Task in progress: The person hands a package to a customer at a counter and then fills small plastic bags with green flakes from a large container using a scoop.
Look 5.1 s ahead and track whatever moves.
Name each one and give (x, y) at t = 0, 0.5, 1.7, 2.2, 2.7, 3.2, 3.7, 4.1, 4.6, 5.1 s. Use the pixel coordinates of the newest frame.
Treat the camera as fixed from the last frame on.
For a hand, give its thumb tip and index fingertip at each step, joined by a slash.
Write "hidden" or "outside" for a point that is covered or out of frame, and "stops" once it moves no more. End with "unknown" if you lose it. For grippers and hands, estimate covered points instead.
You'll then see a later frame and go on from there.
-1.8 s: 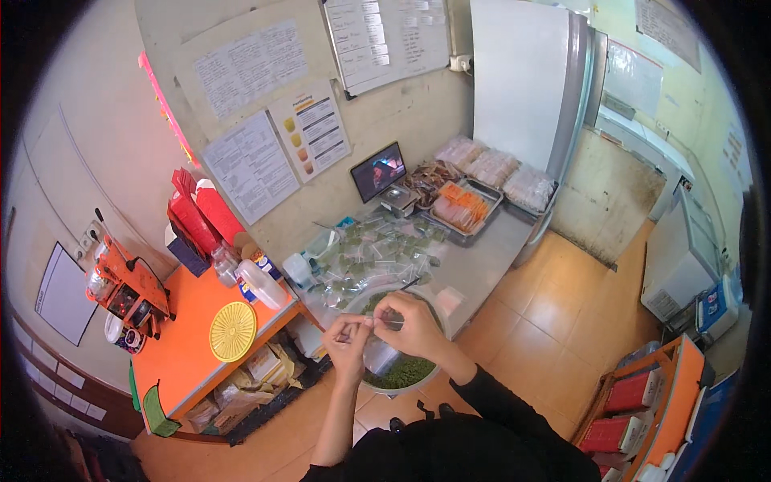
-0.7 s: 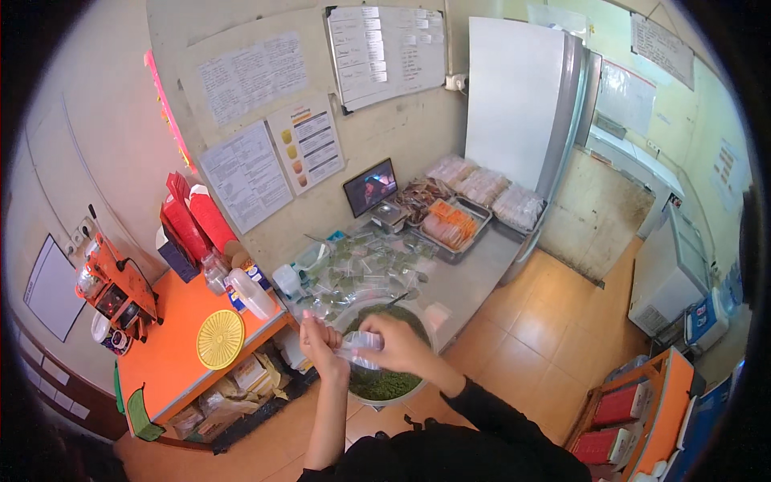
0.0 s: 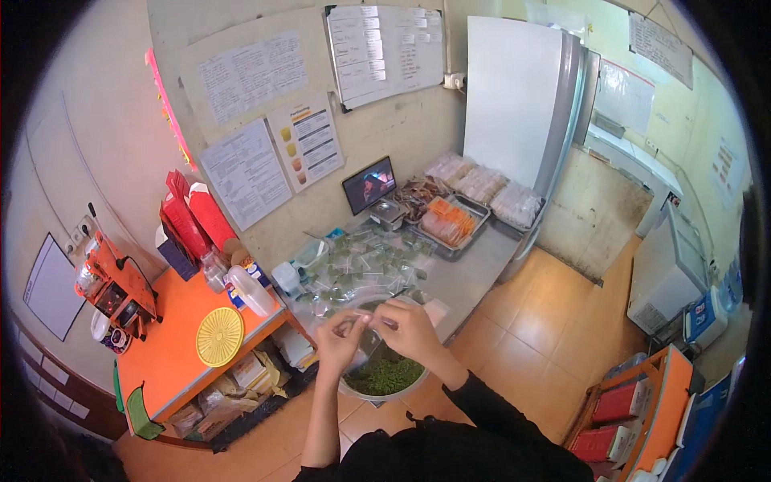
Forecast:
bunch of empty clear plastic bags: (357, 358) hidden hidden hidden hidden hidden hidden (373, 374) (369, 369) (372, 368)
dark scoop spoon: hidden hidden hidden (401, 347) (402, 348) (384, 312) (398, 340) hidden hidden hidden
small clear zip bag: (370, 333) (372, 334) (389, 321) (341, 325) (344, 326) (379, 332) (364, 320) (374, 329) (373, 334) (378, 339)
left hand: (358, 320)/(358, 312) (374, 332)/(369, 331) (395, 334)/(374, 299) (353, 328)/(336, 305) (356, 328)/(341, 309) (390, 334)/(376, 313) (380, 322)/(363, 312) (376, 324)/(368, 319) (362, 325)/(361, 323) (372, 330)/(370, 330)
right hand: (373, 323)/(380, 321) (382, 341)/(387, 339) (396, 313)/(398, 307) (415, 328)/(411, 324) (411, 335)/(412, 335) (408, 302)/(407, 296) (411, 349)/(404, 337) (381, 317)/(381, 309) (382, 320)/(384, 317) (378, 329)/(381, 325)

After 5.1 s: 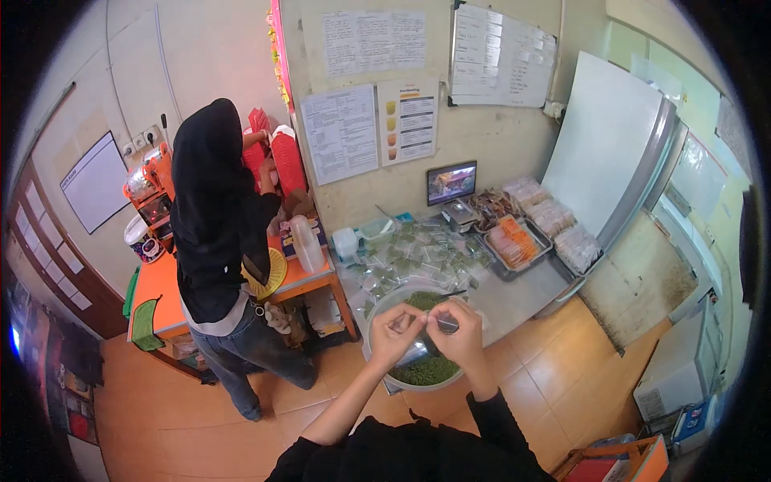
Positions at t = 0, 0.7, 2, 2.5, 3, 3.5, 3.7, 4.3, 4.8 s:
small clear zip bag: (428, 328) (448, 290) hidden hidden hidden hidden hidden hidden hidden
small clear zip bag: hidden hidden (430, 322) (430, 322) (433, 314) (405, 312) (402, 312) (397, 317) (405, 317)
left hand: (424, 317)/(422, 317) (399, 298)/(395, 293) (425, 310)/(420, 313) (421, 328)/(414, 325) (416, 324)/(412, 301) (420, 318)/(410, 297) (418, 319)/(408, 299) (412, 321)/(402, 305) (416, 325)/(406, 305)
right hand: (431, 318)/(436, 315) (460, 278)/(466, 270) (434, 327)/(436, 328) (442, 320)/(452, 323) (458, 308)/(458, 305) (455, 319)/(451, 314) (450, 341)/(447, 337) (461, 343)/(462, 343) (466, 320)/(468, 322)

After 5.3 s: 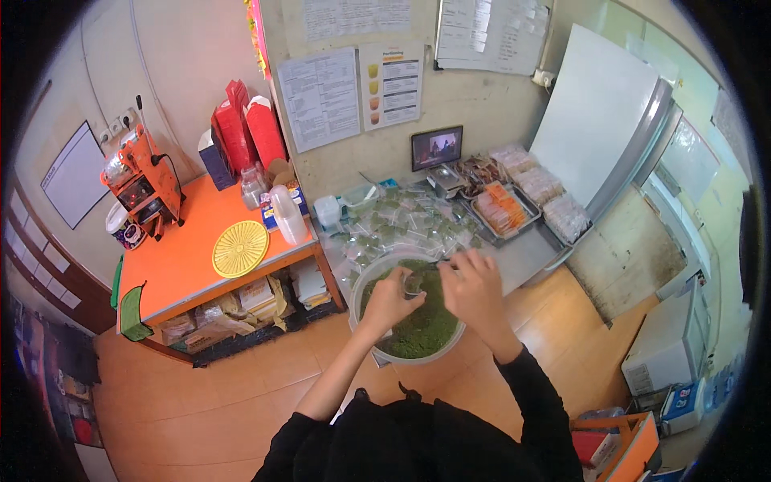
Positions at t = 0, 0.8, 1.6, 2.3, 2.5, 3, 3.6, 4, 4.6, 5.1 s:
bunch of empty clear plastic bags: hidden (389, 332) (398, 323) (387, 319) (389, 311) (388, 293) (373, 307) (383, 316) hidden hidden
dark scoop spoon: (422, 276) hidden hidden hidden (440, 311) stops
small clear zip bag: (411, 287) (414, 292) (409, 290) (405, 278) (436, 245) hidden hidden hidden hidden hidden
small clear zip bag: hidden hidden hidden hidden hidden (400, 294) (409, 272) (409, 285) (421, 277) (429, 263)
left hand: (423, 296)/(408, 276) (411, 282)/(406, 278) (406, 277)/(405, 275) (386, 266)/(385, 265) (374, 255)/(376, 258) (340, 255)/(348, 277) (363, 251)/(365, 250) (402, 268)/(401, 265) (411, 286)/(400, 284) (402, 269)/(398, 250)
right hand: (448, 279)/(449, 272) (424, 280)/(427, 273) (415, 280)/(422, 276) (411, 274)/(421, 265) (448, 239)/(455, 232) (407, 289)/(414, 283) (432, 267)/(436, 271) (413, 293)/(417, 295) (436, 278)/(438, 278) (459, 264)/(460, 262)

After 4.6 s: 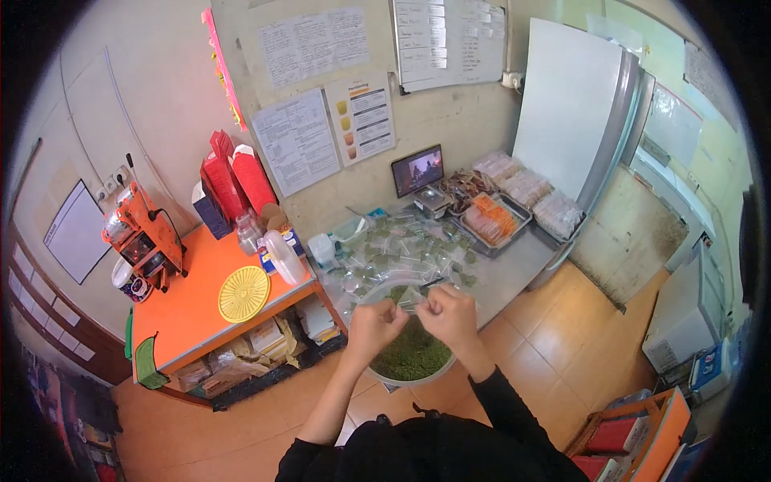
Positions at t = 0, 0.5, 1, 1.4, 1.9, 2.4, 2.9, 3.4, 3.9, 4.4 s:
bunch of empty clear plastic bags: hidden hidden hidden (376, 349) (373, 348) (377, 355) (386, 353) (394, 349) (398, 350) (401, 351)
dark scoop spoon: (434, 331) (434, 331) (434, 331) (424, 323) (425, 330) (429, 283) (430, 334) hidden hidden hidden
small clear zip bag: (412, 301) (417, 287) (405, 293) (383, 300) (378, 297) (405, 302) (405, 295) (404, 303) (404, 308) (401, 314)
left hand: (404, 311)/(394, 311) (393, 296)/(387, 278) (414, 305)/(398, 277) (399, 302)/(382, 279) (393, 297)/(377, 277) (417, 312)/(402, 291) (419, 303)/(403, 286) (393, 298)/(392, 295) (394, 300)/(395, 298) (396, 303)/(395, 302)
right hand: (426, 300)/(429, 300) (445, 283)/(445, 282) (440, 295)/(438, 288) (445, 316)/(438, 310) (434, 320)/(436, 321) (456, 274)/(459, 272) (439, 319)/(440, 304) (413, 304)/(416, 283) (413, 298)/(415, 292) (403, 306)/(408, 302)

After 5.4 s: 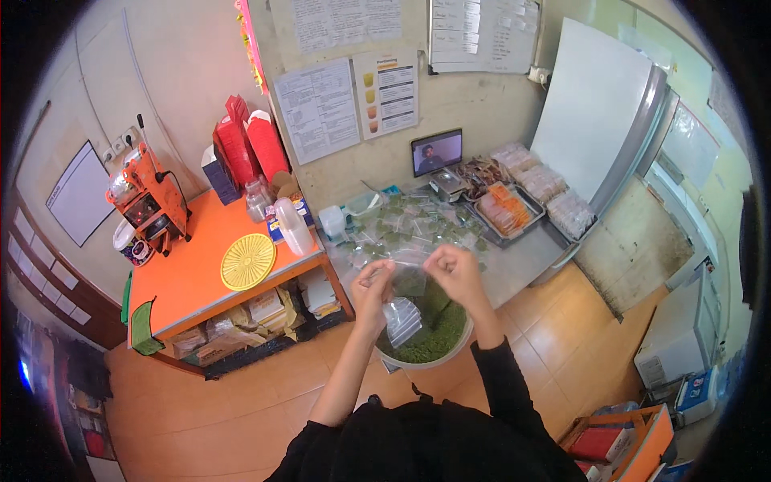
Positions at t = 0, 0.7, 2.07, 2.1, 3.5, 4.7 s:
bunch of empty clear plastic bags: (401, 321) (421, 290) hidden hidden (393, 324) (401, 333)
dark scoop spoon: hidden hidden hidden hidden (433, 305) (434, 276)
small clear zip bag: hidden (435, 290) (426, 295) (435, 294) (394, 279) (419, 286)
left hand: (389, 265)/(391, 262) (368, 250)/(380, 262) (428, 298)/(425, 291) (431, 298)/(429, 290) (411, 281)/(401, 263) (431, 295)/(421, 274)
right hand: (426, 265)/(431, 267) (441, 286)/(446, 284) (448, 287)/(450, 285) (449, 287)/(449, 284) (455, 297)/(449, 292) (458, 269)/(458, 265)

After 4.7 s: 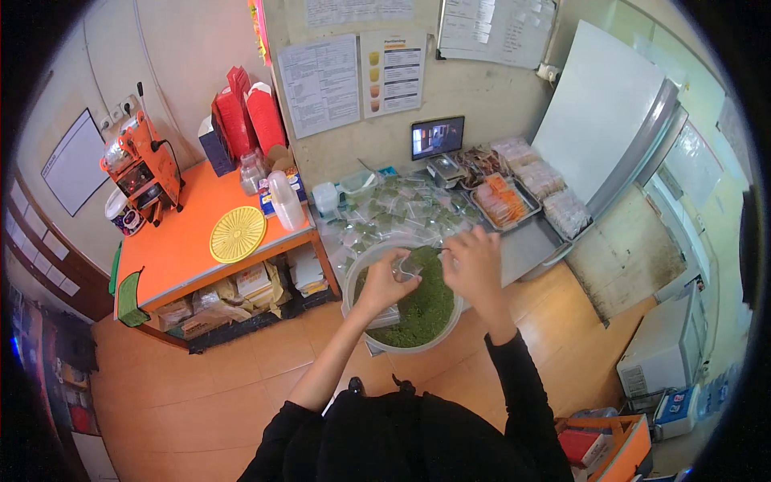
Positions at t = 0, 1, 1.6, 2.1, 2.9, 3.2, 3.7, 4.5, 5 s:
bunch of empty clear plastic bags: (384, 317) (388, 318) (385, 323) (384, 321) (382, 289) (388, 277) (420, 293) hidden hidden
dark scoop spoon: (422, 260) hidden hidden hidden hidden hidden hidden hidden (445, 299)
small clear zip bag: (406, 270) (409, 277) (408, 287) (418, 290) hidden hidden hidden hidden hidden
small clear zip bag: hidden hidden hidden hidden hidden (401, 279) (423, 279) (423, 277) (439, 273)
left hand: (418, 280)/(408, 257) (397, 266)/(394, 267) (402, 276)/(399, 276) (404, 280)/(404, 278) (339, 240)/(348, 252) (331, 239)/(342, 259) (421, 272)/(419, 270) (420, 292)/(407, 294) (411, 276)/(402, 256)
right hand: (447, 255)/(447, 250) (424, 265)/(426, 264) (418, 278)/(423, 274) (429, 279)/(434, 274) (400, 279)/(413, 262) (412, 272)/(416, 267) (432, 279)/(438, 280) (431, 282)/(437, 281) (460, 254)/(462, 254)

